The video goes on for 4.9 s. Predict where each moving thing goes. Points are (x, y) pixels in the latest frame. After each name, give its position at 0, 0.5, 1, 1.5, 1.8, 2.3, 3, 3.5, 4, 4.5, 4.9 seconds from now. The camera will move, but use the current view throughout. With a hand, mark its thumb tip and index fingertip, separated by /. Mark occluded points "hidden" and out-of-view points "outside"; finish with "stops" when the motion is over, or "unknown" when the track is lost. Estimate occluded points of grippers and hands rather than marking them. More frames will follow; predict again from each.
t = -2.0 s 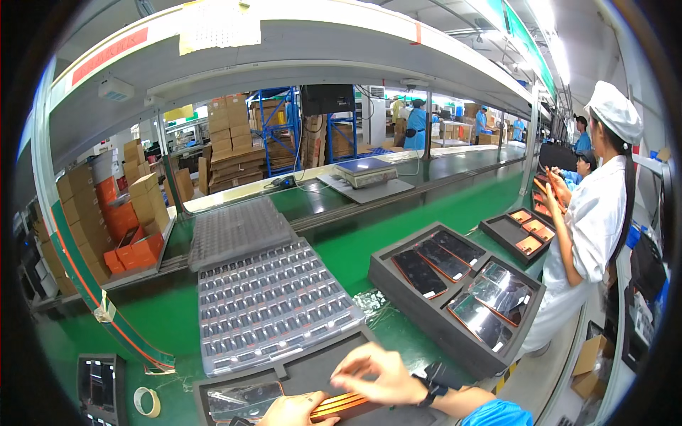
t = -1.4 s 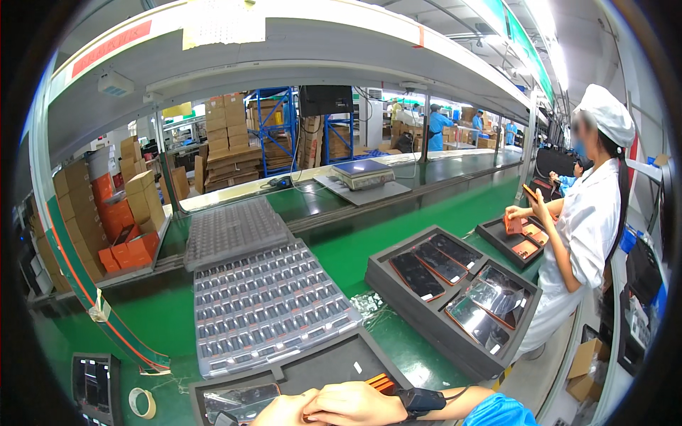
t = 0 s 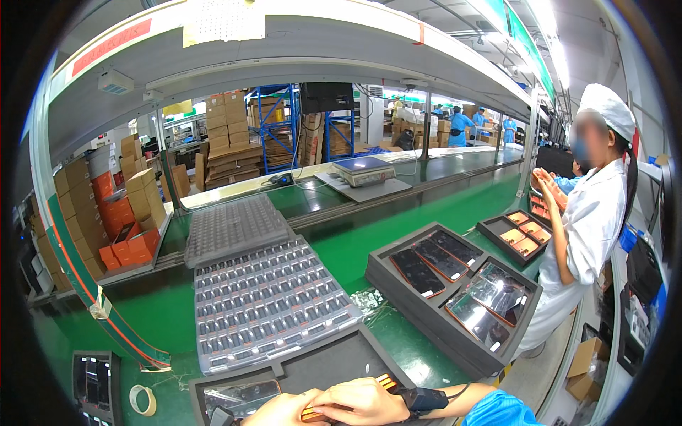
stack of orange-edged phones: (346, 398) (346, 398) (346, 400) (347, 400) (347, 402) (347, 403) (346, 400) (348, 396) (341, 401) (330, 385) (323, 385)
right hand: (325, 411)/(319, 399) (324, 411)/(321, 403) (323, 413)/(320, 405) (326, 414)/(323, 407) (328, 412)/(326, 406) (329, 417)/(326, 410) (326, 417)/(322, 410) (326, 425)/(332, 419) (329, 393)/(333, 384) (350, 404)/(326, 365) (350, 397)/(318, 357)

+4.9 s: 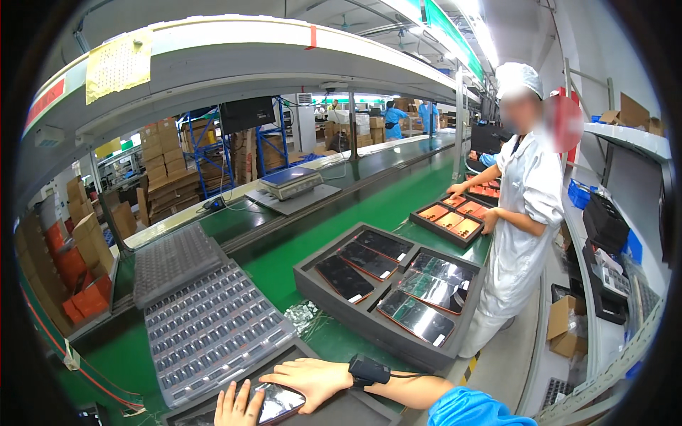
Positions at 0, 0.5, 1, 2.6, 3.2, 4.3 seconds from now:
stack of orange-edged phones: (273, 403) (247, 391) (252, 396) (301, 417) (329, 417) (340, 335)
black foam phone tray: (261, 408) (261, 408) (261, 408) (261, 408) (261, 408) outside
left hand: (259, 424)/(257, 390) (271, 416)/(239, 377) (275, 416)/(245, 381) outside outside outside
right hand: (303, 410)/(261, 377) (302, 392)/(264, 364) (304, 390)/(270, 365) outside/(305, 422) outside/(309, 420) (345, 388)/(339, 346)

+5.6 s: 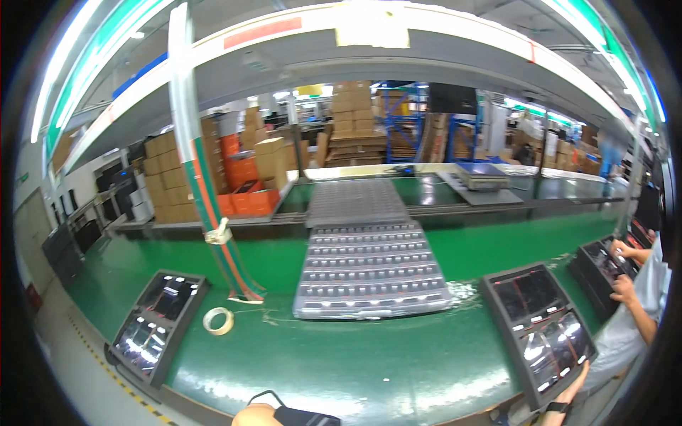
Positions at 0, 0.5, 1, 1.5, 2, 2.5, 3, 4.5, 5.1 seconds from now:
black foam phone tray: (541, 325) (536, 310) stops
black foam phone tray: (157, 322) (157, 322) (152, 322) (157, 322) (159, 323) (134, 328) (199, 385) (369, 370) (369, 370)
stack of orange-edged phones: (142, 342) (142, 342) (142, 342) (142, 342) (142, 342) (142, 342) (142, 342) (308, 400) (292, 352)
left hand: outside (384, 409)/(414, 345) (183, 345)/(170, 334) (196, 335)/(171, 332) (177, 341)/(161, 337) (130, 353)/(120, 351) outside (308, 412)/(323, 398) (313, 399)/(328, 377)

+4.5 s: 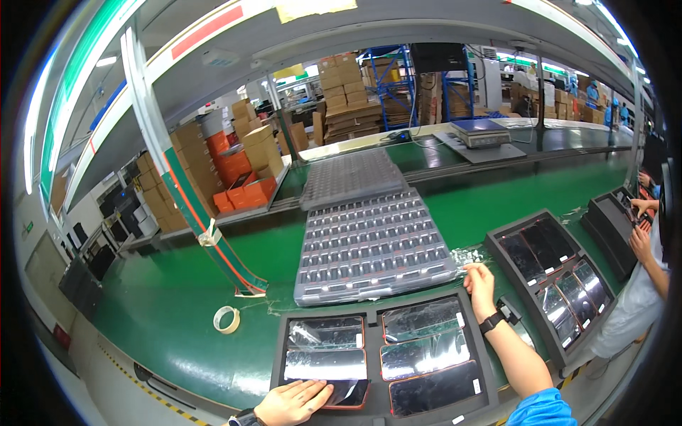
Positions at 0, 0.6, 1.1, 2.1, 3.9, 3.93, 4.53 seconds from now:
stack of orange-edged phones: (328, 386) (306, 339) (303, 343) (335, 324) (401, 355) (400, 354) hidden
left hand: (317, 403)/(330, 388) (323, 388)/(333, 366) (311, 360)/(322, 344) (323, 345)/(329, 321) (355, 362)/(361, 346) (356, 360)/(359, 346) (363, 358)/(363, 352)
right hand: (470, 268)/(464, 269) (455, 272)/(450, 272) (456, 273)/(450, 272) (467, 269)/(460, 270) (407, 219)/(410, 217) (398, 215)/(402, 213) (375, 206)/(386, 203)

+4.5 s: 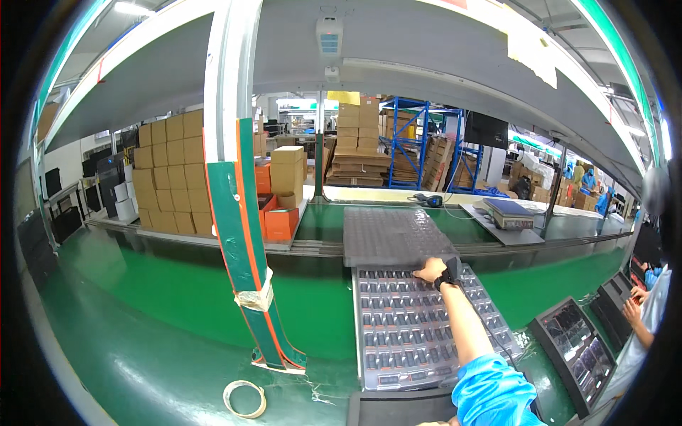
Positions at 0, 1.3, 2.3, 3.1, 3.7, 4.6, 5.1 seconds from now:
right hand: (414, 272)/(423, 271) (397, 269)/(406, 270) (398, 271)/(403, 267) outside/(416, 425) (436, 406)/(431, 395) (418, 414)/(421, 406) (421, 420)/(415, 417)

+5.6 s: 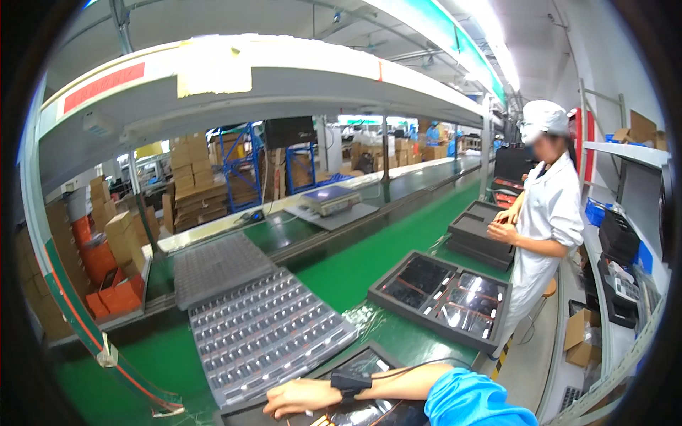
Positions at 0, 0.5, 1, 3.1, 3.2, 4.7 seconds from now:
stack of orange-edged phones: (320, 421) outside outside outside outside outside
right hand: (281, 419)/(269, 412) outside outside (290, 419)/(283, 413) (292, 417)/(285, 412) (304, 407)/(298, 404)

